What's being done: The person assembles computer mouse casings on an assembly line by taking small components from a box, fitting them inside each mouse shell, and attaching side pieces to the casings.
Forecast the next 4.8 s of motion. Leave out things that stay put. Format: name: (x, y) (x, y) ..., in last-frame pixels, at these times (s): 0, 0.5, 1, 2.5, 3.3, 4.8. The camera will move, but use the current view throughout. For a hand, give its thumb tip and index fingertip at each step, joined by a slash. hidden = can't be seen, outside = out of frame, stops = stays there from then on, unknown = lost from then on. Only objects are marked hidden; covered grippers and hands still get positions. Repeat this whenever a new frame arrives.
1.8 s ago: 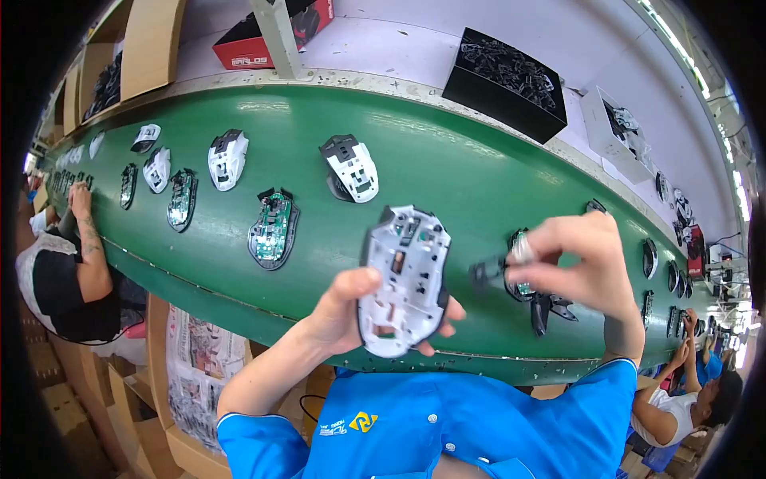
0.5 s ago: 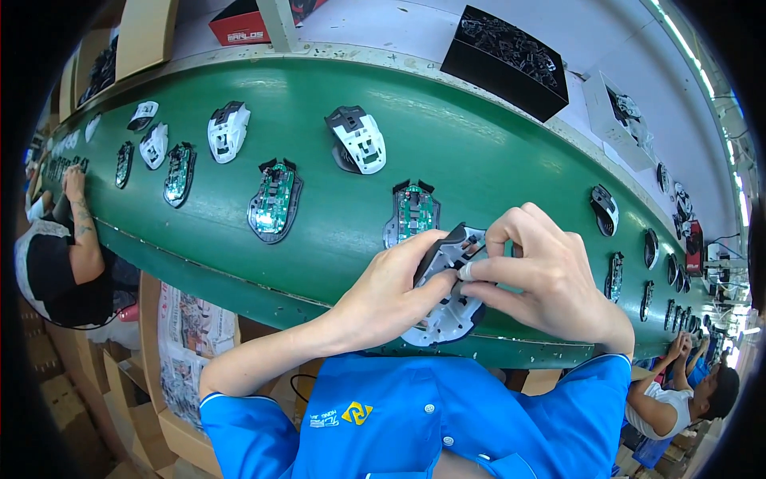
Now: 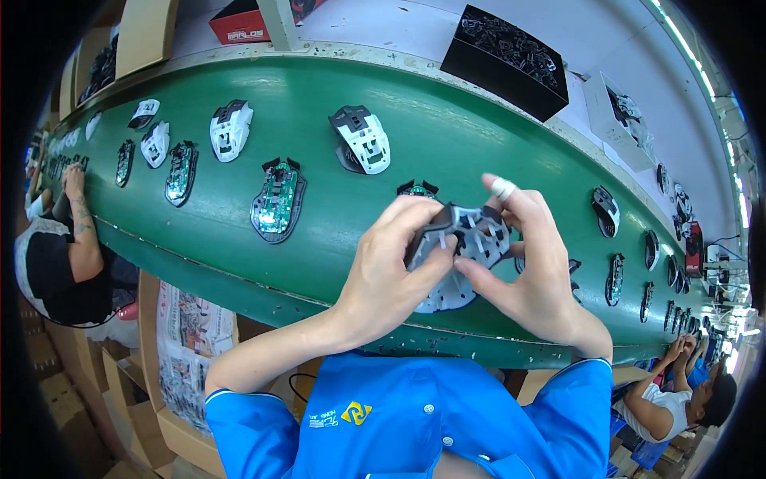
white and black mouse shell: (458, 254) (458, 232) (466, 221) (499, 151) stops
white and black mouse shell: (360, 140) (360, 140) (360, 140) (360, 140) (347, 103) (295, 238)
black curved side piece: (573, 271) (573, 271) (573, 271) (573, 271) (570, 250) (244, 166)
small black plastic insert: (458, 244) (453, 229) (460, 222) hidden hidden hidden
left hand: (449, 244)/(445, 221) (442, 220)/(446, 194) (433, 246)/(437, 171) (365, 143)/(334, 92) (344, 129)/(318, 104) (282, 322)/(314, 188)
right hand: (463, 267)/(485, 178) (449, 248)/(494, 166) (455, 237)/(499, 154) (550, 299)/(588, 245) (555, 228)/(553, 222) (333, 303)/(292, 233)

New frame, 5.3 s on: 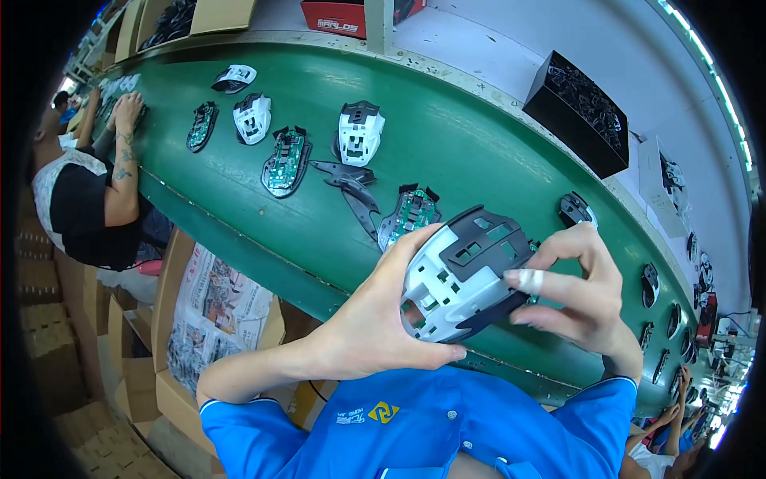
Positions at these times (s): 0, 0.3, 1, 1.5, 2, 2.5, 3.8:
white and black mouse shell: (461, 275) (472, 282) (515, 303) (508, 288) (508, 276) (449, 216) (445, 219)
black curved side piece: (491, 314) (501, 318) (529, 347) (530, 328) (526, 317) (438, 240) (432, 224)
left hand: (461, 352)/(443, 229) (457, 351)/(451, 231) (484, 369)/(494, 254) (486, 348)/(494, 249) (494, 330)/(503, 233) (416, 214)/(444, 214) (410, 190)/(454, 211)
right hand: (516, 315)/(510, 275) (524, 311)/(536, 279) (561, 357)/(510, 218) (569, 323)/(518, 203) unknown

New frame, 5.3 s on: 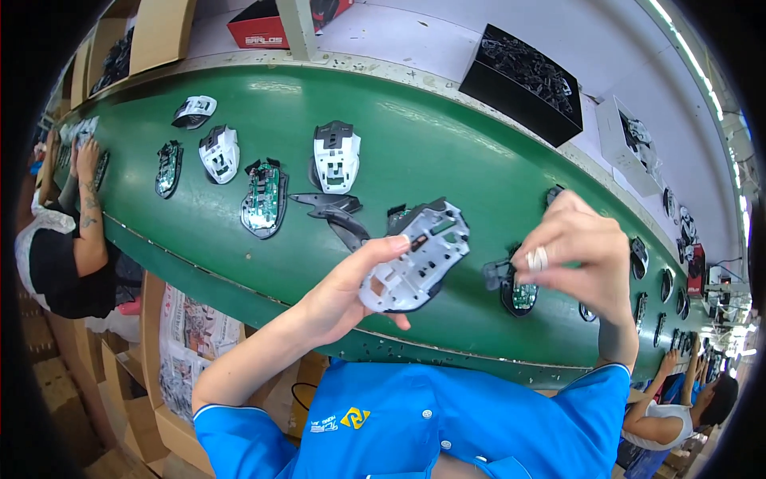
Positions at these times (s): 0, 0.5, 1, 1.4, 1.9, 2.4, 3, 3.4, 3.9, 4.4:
white and black mouse shell: (415, 257) (446, 308) (437, 318) (445, 304) (438, 264) (443, 257) (449, 241) (441, 241) (428, 235) (481, 164)
white and black mouse shell: (335, 157) (335, 157) (335, 157) (335, 157) (335, 157) (335, 157) (335, 157) (335, 157) (335, 157) (359, 158)
small black plastic insert: (497, 274) (446, 309) (445, 304) (446, 291) (437, 256) (441, 251) (446, 243) (434, 240) (423, 233) hidden
left hand: (398, 235)/(430, 253) (446, 283)/(459, 273) (437, 301)/(445, 271) (437, 292)/(441, 266) (427, 252)/(421, 232) (423, 243)/(418, 224) (412, 276)/(409, 203) (405, 265)/(402, 200) (400, 261)/(390, 198) (375, 174)/(331, 123)
right hand: (526, 279)/(522, 264) (490, 316)/(484, 310) (487, 318)/(470, 303) (455, 306)/(457, 228) (437, 282)/(492, 190) (433, 269)/(454, 200) (445, 258)/(480, 173) (427, 264)/(460, 200) (418, 259)/(449, 187) (483, 185)/(475, 161)

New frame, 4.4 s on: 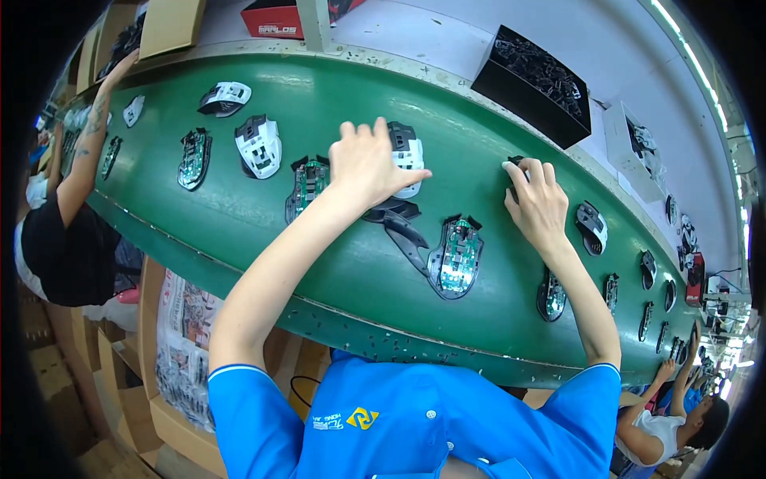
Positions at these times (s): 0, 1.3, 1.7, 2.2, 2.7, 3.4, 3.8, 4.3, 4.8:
white and black mouse shell: (516, 171) (559, 203) stops
white and black mouse shell: (405, 158) (438, 234) (446, 243) (448, 263) (477, 287) (467, 282) (404, 232) (351, 192) (354, 187)
black curved side piece: (407, 242) (478, 262) (473, 275) (480, 304) (503, 328) (488, 327) (418, 276) (342, 232) (346, 222)
left hand: (419, 174)/(376, 121) (441, 314)/(423, 181) (443, 321)/(421, 184) (432, 335)/(419, 210) (455, 355)/(454, 238) (460, 341)/(463, 238) (401, 281)/(399, 209) (308, 196)/(343, 185) (318, 196)/(355, 188)
right hand: (515, 190)/(511, 168) (521, 244)/(528, 226) (513, 256)/(523, 242) (502, 284)/(520, 256) (536, 335)/(484, 198) (497, 351)/(489, 221) (526, 270)/(514, 170) (565, 90)/(564, 84) (548, 84)/(553, 79)

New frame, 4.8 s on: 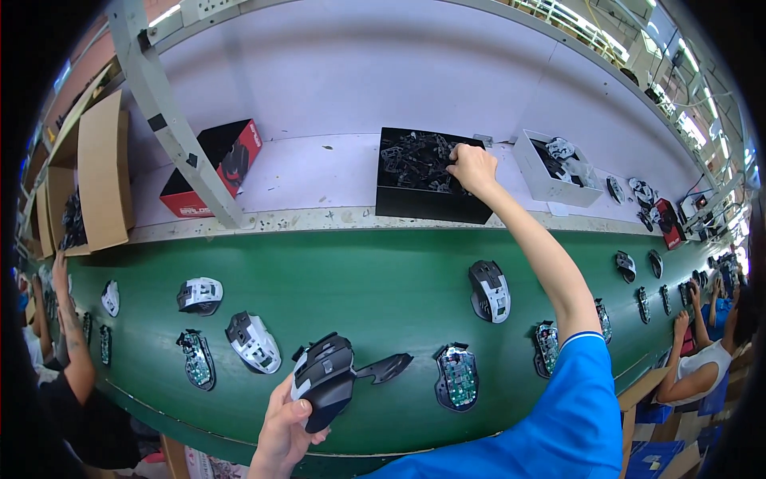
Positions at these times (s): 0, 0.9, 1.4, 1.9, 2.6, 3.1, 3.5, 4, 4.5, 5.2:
white and black mouse shell: (323, 378) (347, 464) outside outside outside outside outside outside (352, 293) (354, 376)
black curved side piece: (383, 368) (383, 368) (383, 368) (383, 368) (383, 368) (383, 368) (383, 368) (383, 368) (383, 368) (422, 355)
small black plastic insert: hidden (399, 421) (417, 449) (413, 424) (389, 397) (405, 399) (401, 403) (396, 404) hidden hidden
left hand: (303, 405)/(325, 372) (360, 384)/(419, 386) (411, 441)/(425, 402) (409, 430)/(415, 397) (379, 394)/(375, 372) (396, 416)/(385, 382) (388, 421)/(365, 378) (380, 422)/(356, 388) (276, 361)/(223, 326) (264, 344)/(261, 318)
right hand: (451, 167)/(454, 158) (436, 409)/(415, 408) (465, 429)/(438, 435) (437, 426)/(407, 383) (412, 416)/(412, 341) (407, 405)/(420, 344) (404, 407)/(422, 345) (394, 412)/(413, 357) (388, 266)/(372, 246) (448, 360)/(437, 345)

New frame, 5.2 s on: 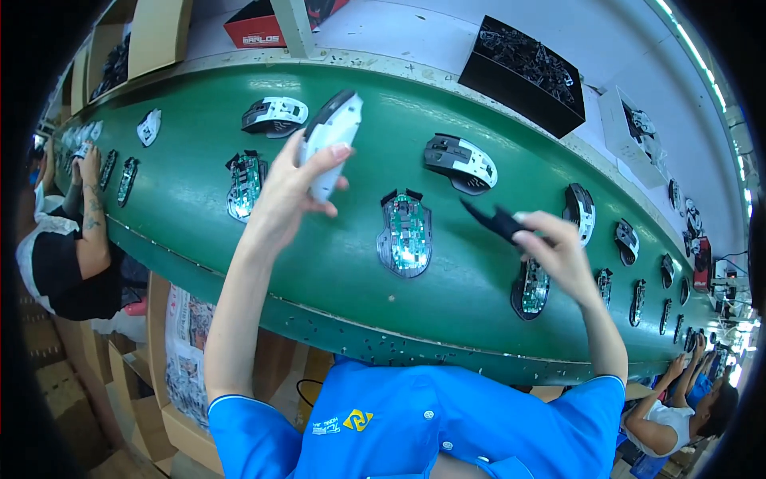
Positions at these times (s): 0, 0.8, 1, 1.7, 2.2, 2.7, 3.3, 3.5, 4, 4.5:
white and black mouse shell: (330, 141) (438, 270) (435, 270) (443, 294) (442, 289) (462, 303) (452, 292) (449, 287) (352, 211) (323, 186)
black curved side piece: (497, 223) (457, 330) (444, 337) (473, 351) (473, 346) (480, 361) (469, 352) (465, 346) (349, 243) (314, 195)
left hand: (347, 147)/(337, 137) (429, 345)/(415, 205) (426, 339)/(409, 208) (426, 356)/(420, 246) (429, 354)/(421, 242) (441, 364)/(430, 251) (444, 346)/(433, 250) (449, 336)/(440, 247) (315, 218)/(354, 210) (277, 182)/(335, 198)
right hand: (517, 239)/(510, 221) (491, 300)/(484, 275) (486, 308)/(480, 281) (495, 324)/(508, 306) (497, 317)/(509, 298) (498, 345)/(469, 211) (502, 330)/(464, 216) (474, 337)/(461, 221) (565, 101)/(564, 73) (537, 73)/(535, 64)

